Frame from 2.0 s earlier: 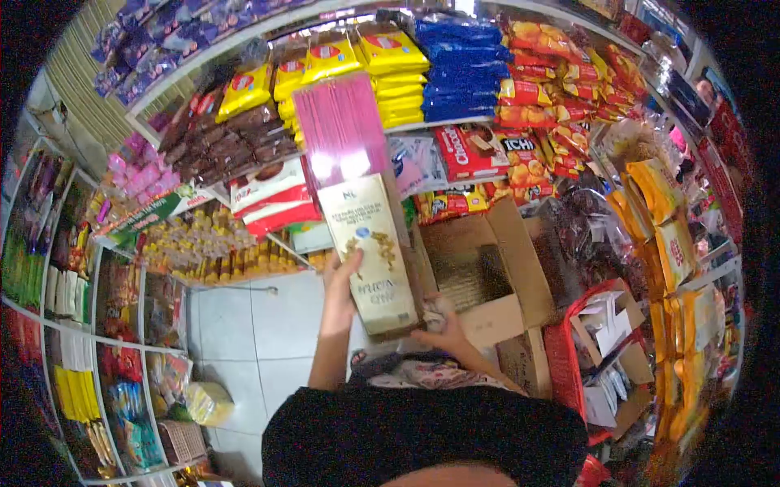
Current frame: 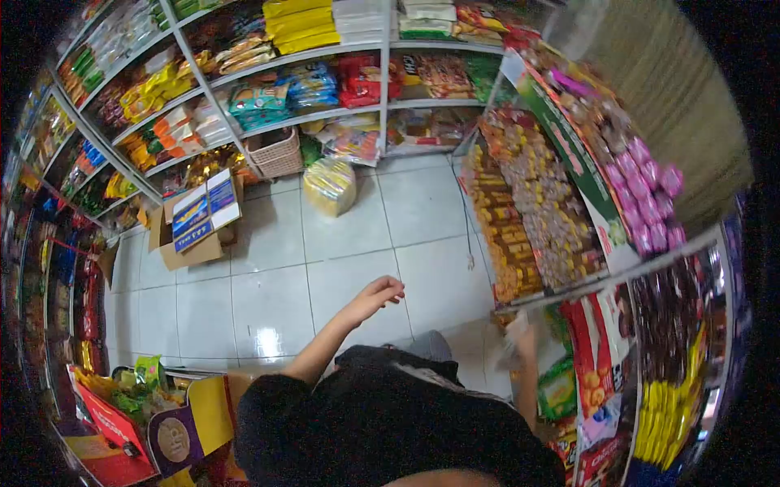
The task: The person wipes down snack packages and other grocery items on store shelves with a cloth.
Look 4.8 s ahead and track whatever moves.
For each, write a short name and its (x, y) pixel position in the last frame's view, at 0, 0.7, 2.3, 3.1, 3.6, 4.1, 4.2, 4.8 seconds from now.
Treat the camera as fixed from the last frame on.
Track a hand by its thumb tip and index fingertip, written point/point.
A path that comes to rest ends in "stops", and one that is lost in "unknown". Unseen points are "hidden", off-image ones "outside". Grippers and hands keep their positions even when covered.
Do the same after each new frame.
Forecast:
white wiping cloth: (513, 338) hidden (224, 102) (215, 72) (219, 63) (228, 63) (220, 71) (216, 89)
teal Haku cracker bag: (260, 97) (260, 97) (233, 122) (205, 101) stops
left hand: (398, 288)/(402, 288) (308, 146)/(313, 150) (205, 134)/(219, 133) (174, 110)/(180, 107) (183, 112)/(188, 109) (177, 107)/(180, 105) (180, 106)/(181, 103) (181, 113)/(186, 95)
right hand: (515, 324)/(521, 323) (387, 146)/(392, 154) (226, 100)/(230, 92) (210, 79)/(210, 74) (212, 71)/(215, 65) (224, 67)/(227, 66) (217, 73)/(220, 72) (209, 89)/(212, 89)

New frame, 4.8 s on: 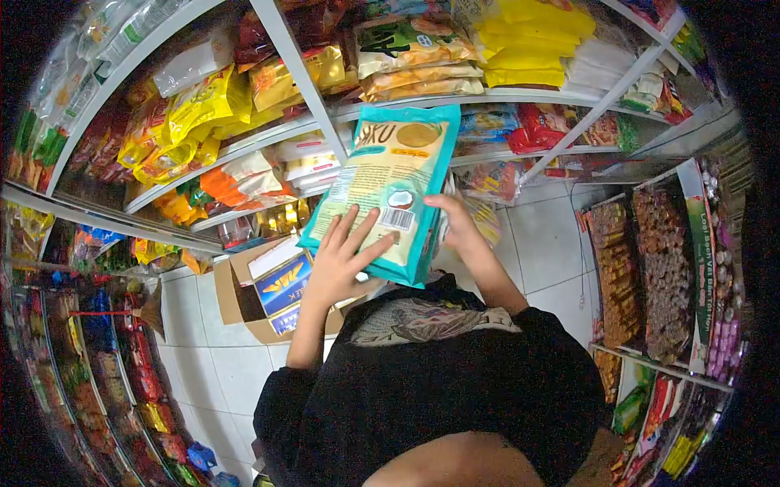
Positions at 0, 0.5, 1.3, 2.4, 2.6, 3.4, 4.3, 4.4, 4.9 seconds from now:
white wiping cloth: (446, 201) (446, 212) (410, 210) (436, 193) (426, 262) (411, 217) (404, 163) (410, 144) (421, 97)
teal Haku cracker bag: (384, 192) (372, 189) (383, 170) (400, 199) (421, 199) (397, 158) (403, 133) (399, 129) (415, 125)
left hand: (374, 272)/(385, 233) (332, 225)/(343, 201) (337, 223)/(353, 200) (380, 239)/(381, 210) (400, 242)/(399, 204) (394, 224)/(397, 195) (347, 283)/(344, 270) (347, 281)/(344, 269) (357, 253)/(354, 239)
right hand: (427, 199)/(418, 186) (433, 208)/(431, 183) (377, 243)/(371, 236) (439, 182)/(432, 178) (438, 214)/(420, 219) (419, 190)/(410, 190) (397, 139)/(394, 148) (400, 125)/(400, 135) (431, 49)/(413, 67)

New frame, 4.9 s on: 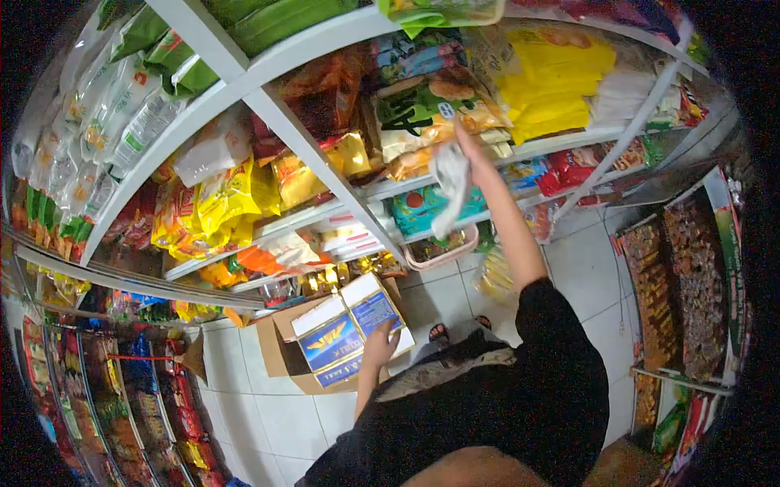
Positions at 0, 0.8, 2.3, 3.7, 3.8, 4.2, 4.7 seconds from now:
white wiping cloth: (450, 180) (478, 330) (401, 319) (382, 245) (399, 219) (373, 228) (435, 263)
green and cream An rice cracker bag: (436, 110) (441, 257) (384, 283) (384, 288) (383, 290) (380, 296) (376, 302)
right hand: (455, 124)/(438, 146) (474, 286)/(460, 273) (397, 333)/(399, 319) (379, 244)/(388, 237) (389, 213)/(397, 210) (367, 227)/(369, 223) (424, 271)/(422, 260)

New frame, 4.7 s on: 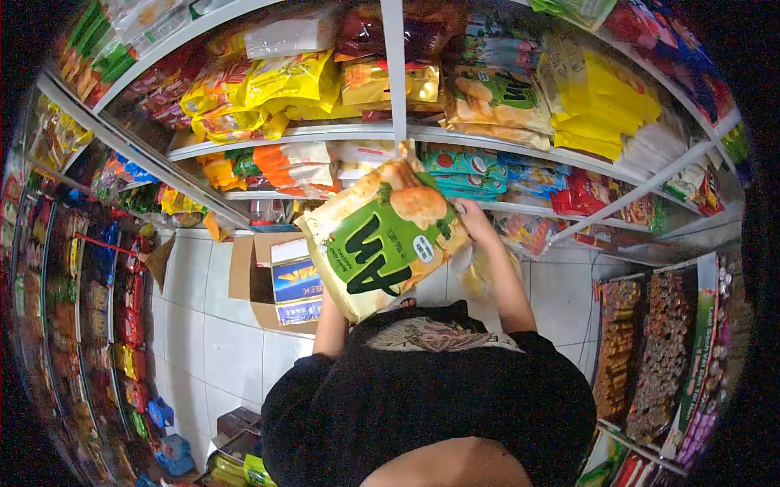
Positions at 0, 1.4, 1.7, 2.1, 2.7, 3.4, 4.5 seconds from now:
white wiping cloth: (459, 209) (380, 190) (441, 235) (456, 248) (392, 277) (443, 155) (559, 287)
green and cream An rice cracker bag: (384, 234) (397, 231) (378, 219) (373, 212) (355, 211) hidden (508, 95)
right hand: (447, 212)/(447, 204) (368, 197)/(385, 183) (388, 281)/(394, 262) (389, 257)/(400, 242) (399, 263)/(407, 256) (429, 142)/(437, 144) (577, 283)/(576, 284)

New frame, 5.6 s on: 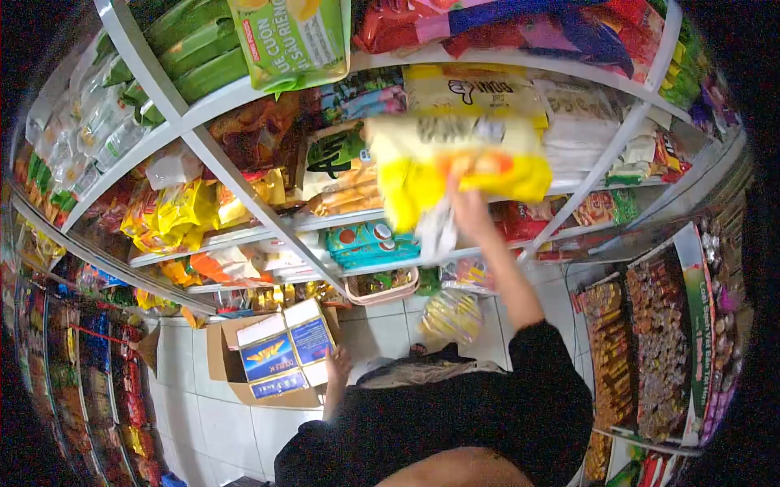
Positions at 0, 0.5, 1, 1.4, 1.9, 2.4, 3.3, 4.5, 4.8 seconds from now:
white wiping cloth: (436, 231) (404, 355) (367, 257) (284, 354) (262, 370) (263, 388) (326, 277) (379, 339) (357, 404)
yellow C'est Bon snack bag: (457, 158) (348, 286) (308, 296) (273, 316) (222, 349) (216, 354) (279, 328) (319, 323) (269, 381)
left hand: (325, 349)/(341, 347) (298, 315)/(311, 293) (254, 341)/(268, 312) (235, 365)/(244, 344) (198, 405)/(200, 378) (192, 402)/(194, 377) (243, 377)/(250, 357) (291, 381)/(293, 349) (264, 437)/(257, 412)
right hand: (447, 179)/(438, 180) (395, 339)/(397, 332) (354, 268)/(365, 260) (285, 367)/(286, 360) (257, 372)/(258, 365) (263, 401)/(261, 394) (321, 272)/(324, 272) (365, 333)/(365, 325) (347, 407)/(337, 403)

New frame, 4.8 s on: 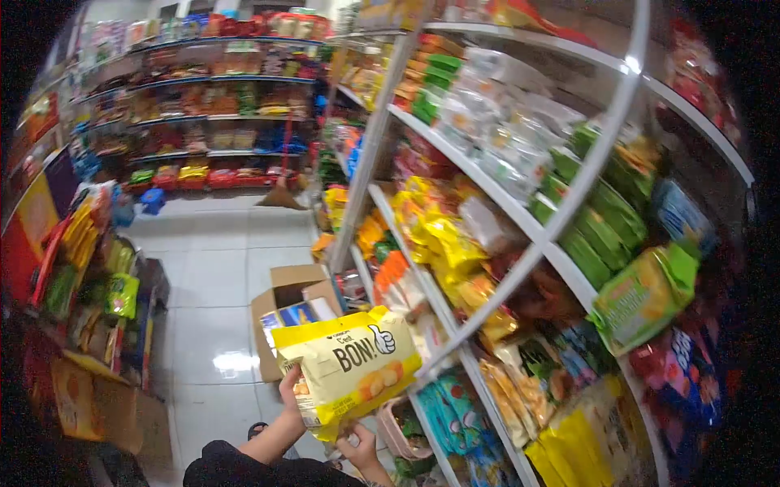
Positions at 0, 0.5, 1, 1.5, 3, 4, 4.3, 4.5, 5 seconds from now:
white wiping cloth: (345, 444) (197, 377) (154, 295) (231, 223) (160, 178) (111, 207) (106, 223) (99, 250) (77, 319)
yellow C'est Bon snack bag: (351, 365) (144, 296) (121, 269) (165, 232) (143, 191) (120, 228) (114, 240) (108, 259) (93, 341)
left hand: (296, 364)/(320, 356) (117, 320)/(131, 305) (87, 302)/(100, 281) (123, 253)/(140, 241) (122, 209)/(128, 203) (115, 244)/(112, 238) (120, 265)/(113, 262) (118, 285)/(111, 285) (105, 352)/(103, 358)
right hand: (339, 436)/(340, 427) (193, 366)/(196, 362) (147, 288)/(155, 284) (232, 214)/(235, 218) (156, 175)/(159, 170) (113, 209)/(112, 204) (105, 223)/(104, 221) (102, 248)/(96, 244) (77, 318)/(72, 320)

